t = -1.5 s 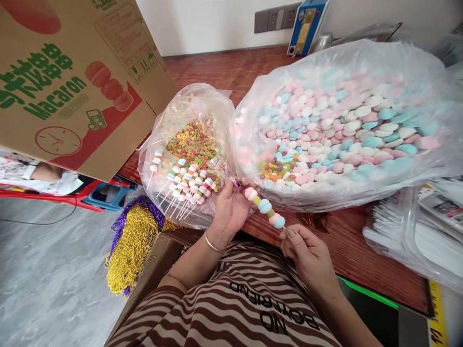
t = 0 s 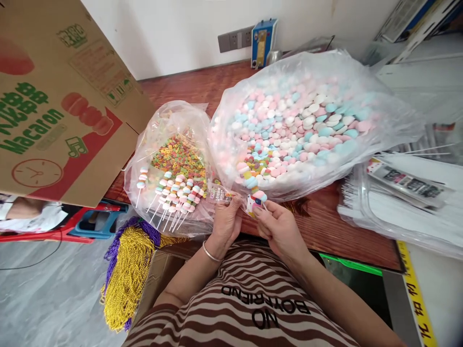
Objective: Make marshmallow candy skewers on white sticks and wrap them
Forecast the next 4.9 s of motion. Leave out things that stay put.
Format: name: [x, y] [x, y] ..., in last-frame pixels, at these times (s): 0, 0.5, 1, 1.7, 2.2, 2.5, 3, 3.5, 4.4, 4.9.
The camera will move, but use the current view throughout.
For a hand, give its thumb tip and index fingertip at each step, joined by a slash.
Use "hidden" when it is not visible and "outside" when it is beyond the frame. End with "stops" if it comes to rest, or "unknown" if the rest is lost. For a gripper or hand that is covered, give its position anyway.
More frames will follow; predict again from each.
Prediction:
pastel marshmallow skewer with yellow candies: [252, 183] [262, 175] [268, 207] [265, 179] [274, 203] [280, 216] [262, 194] [251, 196] [272, 192] [269, 215]
clear printed candy wrapper: [235, 198] [234, 197] [225, 196] [244, 206] [232, 196] [230, 195] [242, 199] [246, 205] [238, 200] [225, 196]
left hand: [242, 195]/[237, 196] [234, 189]/[235, 200] [226, 186]/[228, 193] [253, 206]/[249, 207] [235, 193]/[235, 203] [235, 193]/[235, 203] [250, 203]/[248, 211] [259, 211]/[257, 210] [242, 195]/[241, 205] [237, 195]/[236, 199]
right hand: [255, 207]/[253, 210] [271, 195]/[262, 207] [288, 227]/[286, 231] [268, 201]/[272, 217] [299, 222]/[293, 233] [310, 233]/[306, 245] [277, 217]/[270, 211] [271, 215]/[266, 216] [291, 218]/[288, 214] [298, 234]/[290, 236]

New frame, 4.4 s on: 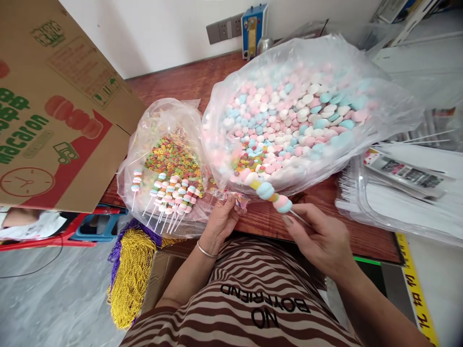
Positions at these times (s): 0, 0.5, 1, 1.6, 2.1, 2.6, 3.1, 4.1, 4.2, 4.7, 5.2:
pastel marshmallow skewer with yellow candies: [265, 191] [263, 214] [259, 216] [253, 208] [249, 209] [241, 206] [243, 203] [236, 202] [237, 201] [238, 204] [250, 195]
clear printed candy wrapper: [231, 200] [218, 196] [215, 195] [219, 196] [216, 196] [216, 194] [229, 192] [211, 189] [208, 183] [223, 177] [238, 171]
left hand: [234, 194]/[235, 205] [230, 195]/[230, 199] [234, 199]/[228, 202] [236, 197]/[232, 198] [231, 195]/[242, 202] [233, 194]/[231, 187] [233, 187]/[245, 198] [218, 180]/[230, 188] [219, 181]/[232, 189] [242, 195]/[246, 202] [218, 191]/[268, 181]
right hand: [284, 217]/[281, 213] [292, 233]/[285, 235] [289, 232]/[283, 240] [276, 225]/[277, 237] [273, 224]/[270, 224] [261, 218]/[262, 231] [258, 223]/[257, 222] [254, 220]/[253, 218] [254, 217]/[254, 222] [249, 220]/[253, 232] [264, 213]/[261, 223]

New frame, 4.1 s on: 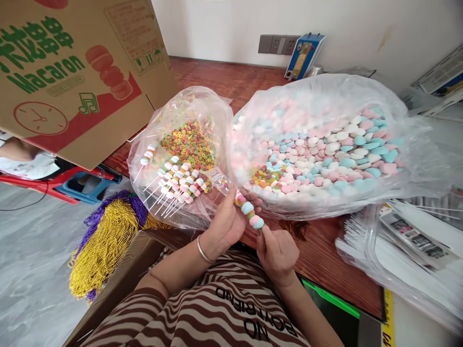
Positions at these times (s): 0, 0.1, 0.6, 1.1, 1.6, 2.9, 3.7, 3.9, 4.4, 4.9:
pastel marshmallow skewer with yellow candies: [247, 208] [248, 208] [250, 211] [273, 207] [263, 195] [263, 190] [264, 192] [257, 187] [258, 185] [269, 183]
clear printed candy wrapper: [227, 187] [227, 181] [245, 180] [272, 180] [249, 164] [257, 173] [258, 182] [250, 176] [253, 177] [267, 170]
left hand: [238, 181]/[246, 193] [240, 182]/[248, 194] [260, 204]/[259, 212] [253, 193]/[293, 199] [258, 149]/[260, 153] [278, 181]/[276, 187] [270, 169]/[268, 180] [256, 164]/[261, 172] [266, 172]/[268, 183] [283, 194]/[287, 202]
right hand: [258, 231]/[258, 229] [260, 229]/[257, 233] [255, 231]/[254, 243] [278, 229]/[271, 238] [273, 219]/[267, 226] [274, 213]/[263, 226] [273, 211]/[263, 224] [272, 220]/[259, 226] [270, 209]/[262, 218] [272, 208]/[267, 225]

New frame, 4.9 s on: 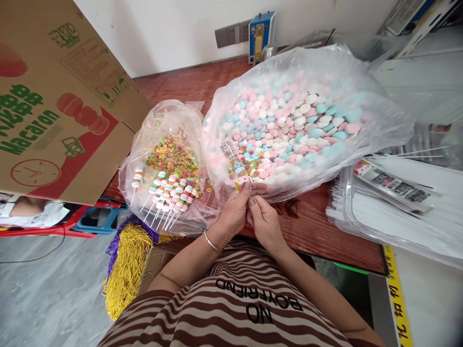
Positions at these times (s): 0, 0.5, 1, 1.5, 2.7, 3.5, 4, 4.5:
pastel marshmallow skewer with yellow candies: [240, 174] [247, 175] [241, 185] [236, 192] [233, 193] [275, 208] [264, 192] [270, 196]
clear printed candy wrapper: [235, 164] [242, 163] [236, 177] [229, 185] [234, 191] [277, 207] [265, 191] [272, 194]
gold twist tie: hidden hidden hidden hidden [291, 204] [256, 214] stops
left hand: [253, 182]/[261, 188] [249, 198]/[242, 190] [260, 209]/[257, 210] [249, 207]/[245, 207] [237, 212]/[237, 213] [251, 214]/[254, 214] [258, 209]/[254, 212] [250, 215]/[256, 208]
right hand: [247, 197]/[249, 213] [257, 201]/[252, 211] [258, 205]/[257, 189] [254, 213]/[247, 209] [291, 208]/[289, 211] [259, 214]/[258, 227] [258, 212]/[255, 219] [257, 212]/[258, 219]

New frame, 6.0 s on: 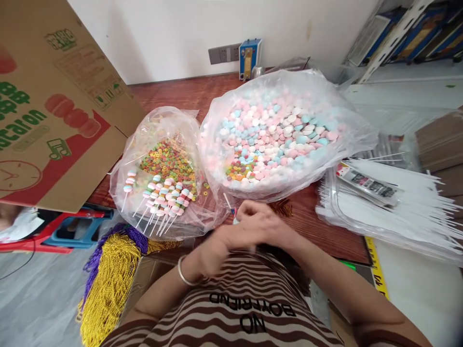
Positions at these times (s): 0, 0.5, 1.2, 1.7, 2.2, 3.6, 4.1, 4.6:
pastel marshmallow skewer with yellow candies: [236, 217] [164, 247] hidden hidden hidden hidden hidden hidden
clear printed candy wrapper: [236, 217] [164, 247] hidden hidden hidden hidden hidden hidden
clear printed candy wrapper: hidden hidden [348, 170] [409, 144] [285, 193] [224, 212] [210, 202] [212, 200]
left hand: [237, 250]/[271, 222] [167, 236]/[173, 226] [231, 243]/[225, 249] [239, 250]/[244, 240] [267, 233]/[278, 211] [227, 213]/[223, 210] [214, 199]/[210, 200] [211, 197]/[208, 198]
right hand: [236, 223]/[246, 227] [177, 276]/[174, 275] [357, 181]/[350, 183] [401, 150]/[404, 168] [287, 203]/[288, 201] [232, 217]/[237, 216] [220, 200]/[226, 209] [220, 201]/[225, 207]

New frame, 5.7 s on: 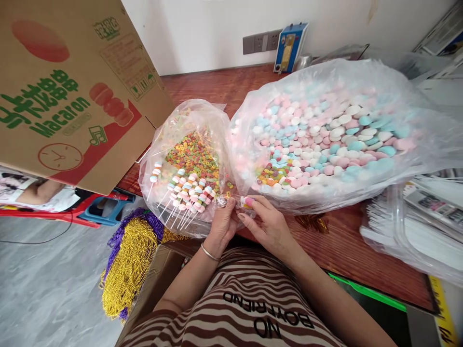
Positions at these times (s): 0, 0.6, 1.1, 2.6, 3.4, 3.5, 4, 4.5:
clear printed candy wrapper: [235, 202] [219, 201] [140, 228] [203, 194] [208, 190] [209, 189] [218, 186] [225, 184]
pastel marshmallow skewer with green candy: [176, 180] [176, 180] hidden [241, 200] [248, 202] [250, 203] [251, 201] [246, 204]
left hand: [234, 197]/[233, 198] [218, 196]/[214, 203] [141, 223]/[142, 230] [210, 189]/[209, 194] [217, 188]/[216, 192] [220, 188]/[217, 192] [231, 186]/[223, 183] [236, 174]/[233, 177]
right hand: [242, 215]/[238, 204] [233, 209]/[225, 203] [166, 197]/[167, 199] [283, 225]/[273, 217] [283, 222]/[278, 216] [282, 225]/[277, 217] [279, 221]/[273, 234] [271, 225]/[267, 225]

